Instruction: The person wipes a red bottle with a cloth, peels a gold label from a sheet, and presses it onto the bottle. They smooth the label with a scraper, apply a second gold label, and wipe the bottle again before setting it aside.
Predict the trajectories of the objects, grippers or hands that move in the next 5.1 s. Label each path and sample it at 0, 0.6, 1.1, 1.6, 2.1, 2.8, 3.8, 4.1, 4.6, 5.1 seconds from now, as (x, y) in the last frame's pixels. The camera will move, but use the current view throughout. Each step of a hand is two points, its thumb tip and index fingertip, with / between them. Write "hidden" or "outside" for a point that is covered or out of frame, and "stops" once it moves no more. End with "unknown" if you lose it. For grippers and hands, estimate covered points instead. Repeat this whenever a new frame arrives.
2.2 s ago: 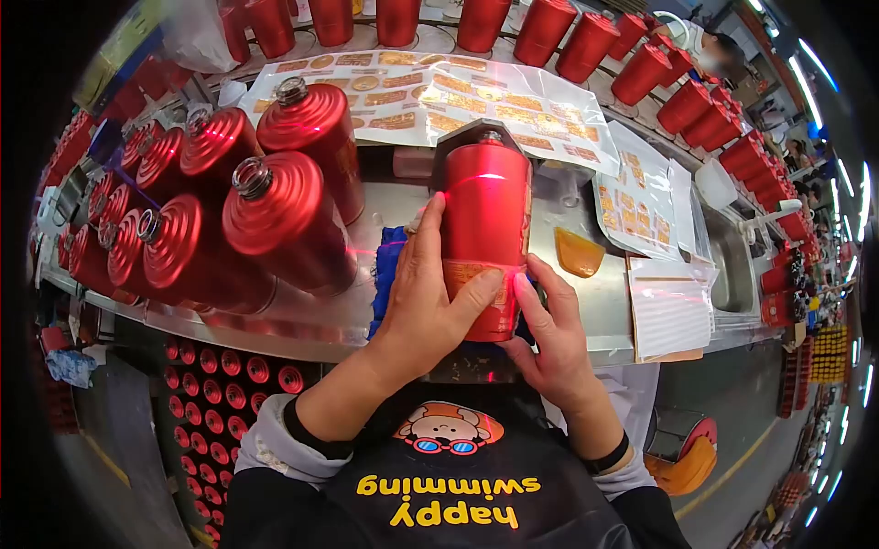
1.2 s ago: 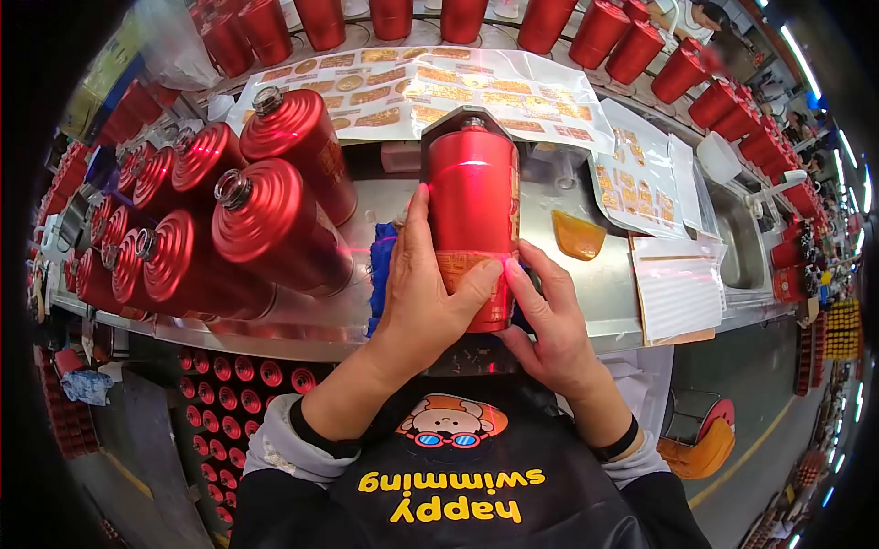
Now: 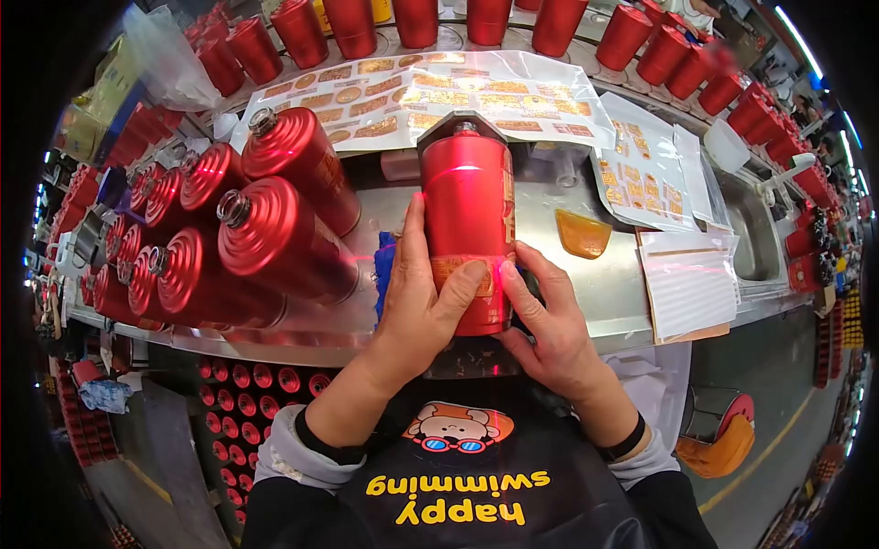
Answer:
green scraper: hidden hidden (570, 225) (518, 205) (556, 195) (551, 280) (551, 294) (566, 285) hidden hidden
left hand: (479, 265)/(420, 203) (478, 263)/(424, 200) (478, 280)/(420, 203) (479, 281)/(421, 202) (483, 268)/(419, 196) (473, 274)/(415, 190) (485, 338)/(420, 231) (466, 331)/(407, 241) (479, 341)/(423, 242) (458, 288)/(422, 213)
right hand: (501, 329)/(499, 265) (501, 330)/(500, 266) (559, 220)/(555, 186) (504, 216)/(482, 196) (548, 201)/(534, 171) (550, 265)/(555, 246) (555, 269)/(558, 241) (575, 268)/(579, 228) (494, 345)/(515, 262) (513, 286)/(525, 251)

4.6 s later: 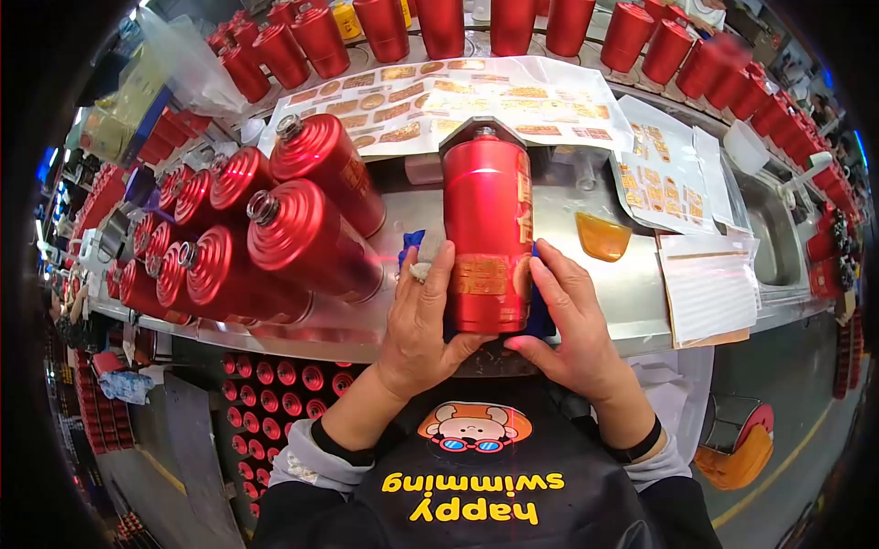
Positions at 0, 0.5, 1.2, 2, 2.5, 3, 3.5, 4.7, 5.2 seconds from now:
left hand: (496, 338)/(443, 242) (477, 286)/(443, 215) (480, 288)/(441, 217) (479, 289)/(440, 217) (488, 322)/(465, 251) (460, 303)/(430, 225) (435, 264)/(425, 216) (444, 273)/(436, 266) (430, 263)/(435, 267)
right hand: (511, 343)/(531, 261) (529, 285)/(540, 250) (506, 270)/(522, 244) (507, 270)/(521, 243) (513, 289)/(526, 264) (503, 333)/(517, 256) stops

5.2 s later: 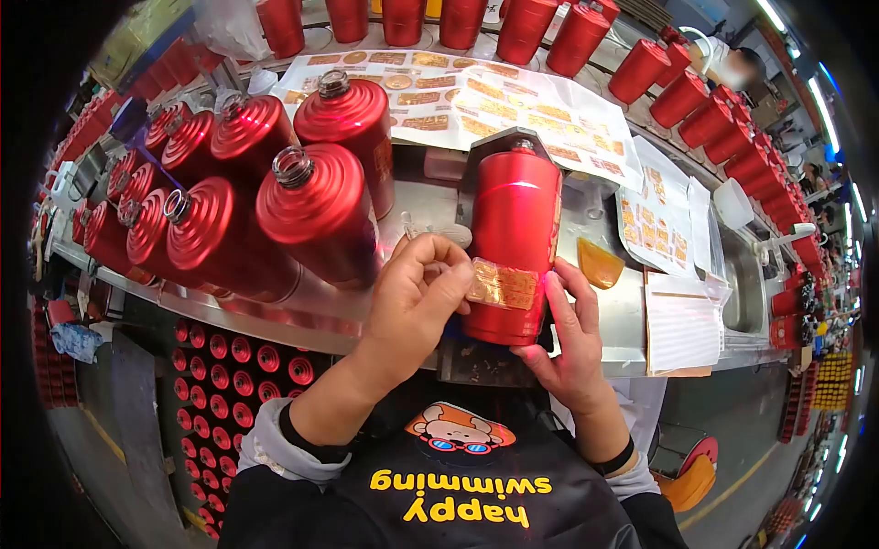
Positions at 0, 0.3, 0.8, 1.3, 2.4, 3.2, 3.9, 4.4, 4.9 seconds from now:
left hand: (465, 267)/(466, 271) (469, 272)/(462, 279) (475, 274)/(465, 281) (474, 275)/(459, 281) (474, 277)/(460, 282) (478, 286)/(462, 285) (477, 280)/(459, 283) (478, 283)/(463, 285) (494, 282)/(463, 277)
right hand: (513, 345)/(546, 273) (515, 350)/(544, 279) (491, 343)/(487, 284) (503, 334)/(507, 281) (501, 293)/(562, 220) (518, 280)/(562, 223) (495, 287)/(560, 216) (509, 282)/(562, 222) (520, 277)/(559, 221)

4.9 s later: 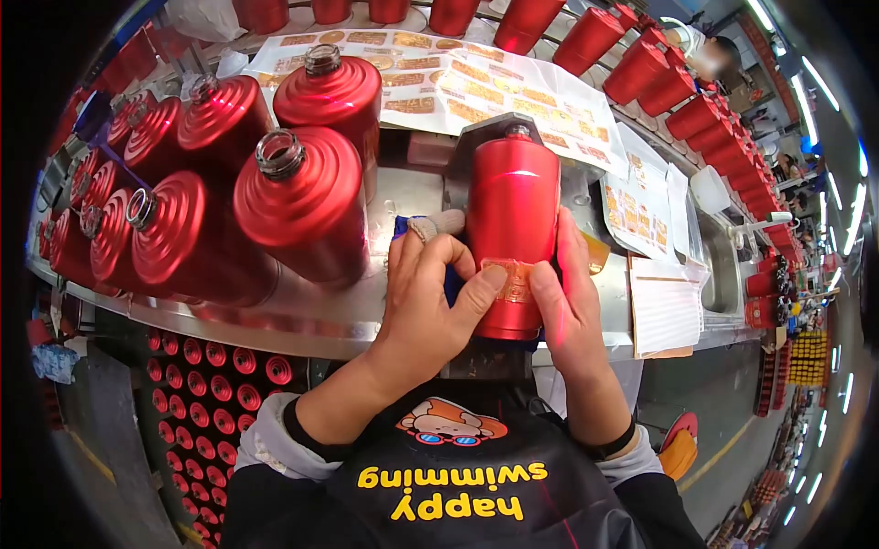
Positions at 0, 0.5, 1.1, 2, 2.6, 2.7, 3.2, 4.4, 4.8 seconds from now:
left hand: (498, 277)/(463, 271) (486, 276)/(460, 273) (473, 274)/(459, 280) (466, 266)/(451, 271) (486, 284)/(456, 253) (475, 269)/(453, 251) (497, 315)/(461, 254) (502, 336)/(460, 237) (500, 338)/(462, 239)

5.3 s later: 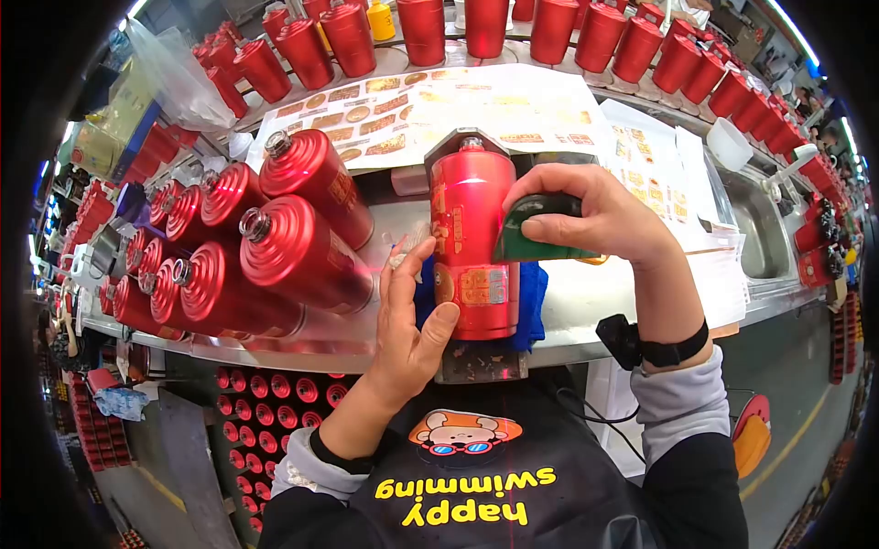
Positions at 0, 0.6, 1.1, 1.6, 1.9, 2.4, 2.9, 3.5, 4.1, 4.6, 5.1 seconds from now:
green scraper: (541, 231) (564, 228) (550, 262) (551, 264) (549, 264) (548, 267) (549, 269) (546, 268) (578, 259) (535, 288) (539, 287)
left hand: (455, 304)/(426, 243) (495, 289)/(492, 275) (435, 288)/(437, 258) (482, 279)/(430, 213) (470, 274)/(431, 214) (483, 272)/(434, 211) (477, 270)/(428, 211) (478, 272)/(427, 210) (477, 270)/(428, 207) (499, 338)/(441, 248) (475, 328)/(455, 270)
right hand: (525, 236)/(510, 209) (568, 231)/(541, 198) (514, 285)/(525, 284) (516, 273)/(529, 278) (515, 274)/(527, 278) (515, 274)/(525, 281) (513, 274)/(523, 279) (512, 276)/(521, 282) (560, 255)/(560, 238) (541, 276)/(543, 249) (546, 277)/(541, 256)

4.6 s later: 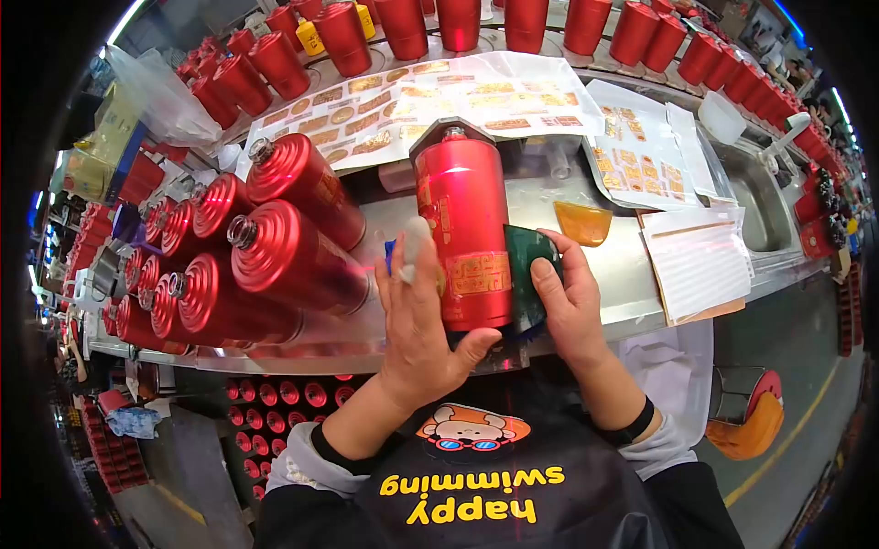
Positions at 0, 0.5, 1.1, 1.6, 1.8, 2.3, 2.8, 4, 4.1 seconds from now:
green scraper: (530, 274) (534, 273) (545, 264) (510, 336) (510, 272) (519, 183) (501, 326) (492, 260) (476, 252)
left hand: (495, 327)/(427, 239) (471, 319)/(443, 261) (489, 318)/(527, 291) (454, 320)/(458, 289) (447, 326)/(464, 307) (450, 348)/(449, 309) (472, 347)/(430, 273) (474, 324)/(397, 247) (470, 323)/(391, 245)
right hand: (535, 262)/(536, 234) (540, 261)/(534, 241) (538, 268)/(550, 239) (523, 351)/(513, 328) (513, 295)/(513, 270) (509, 180)/(517, 163) (512, 337)/(495, 319) (502, 277)/(491, 245) (503, 264)/(486, 244)

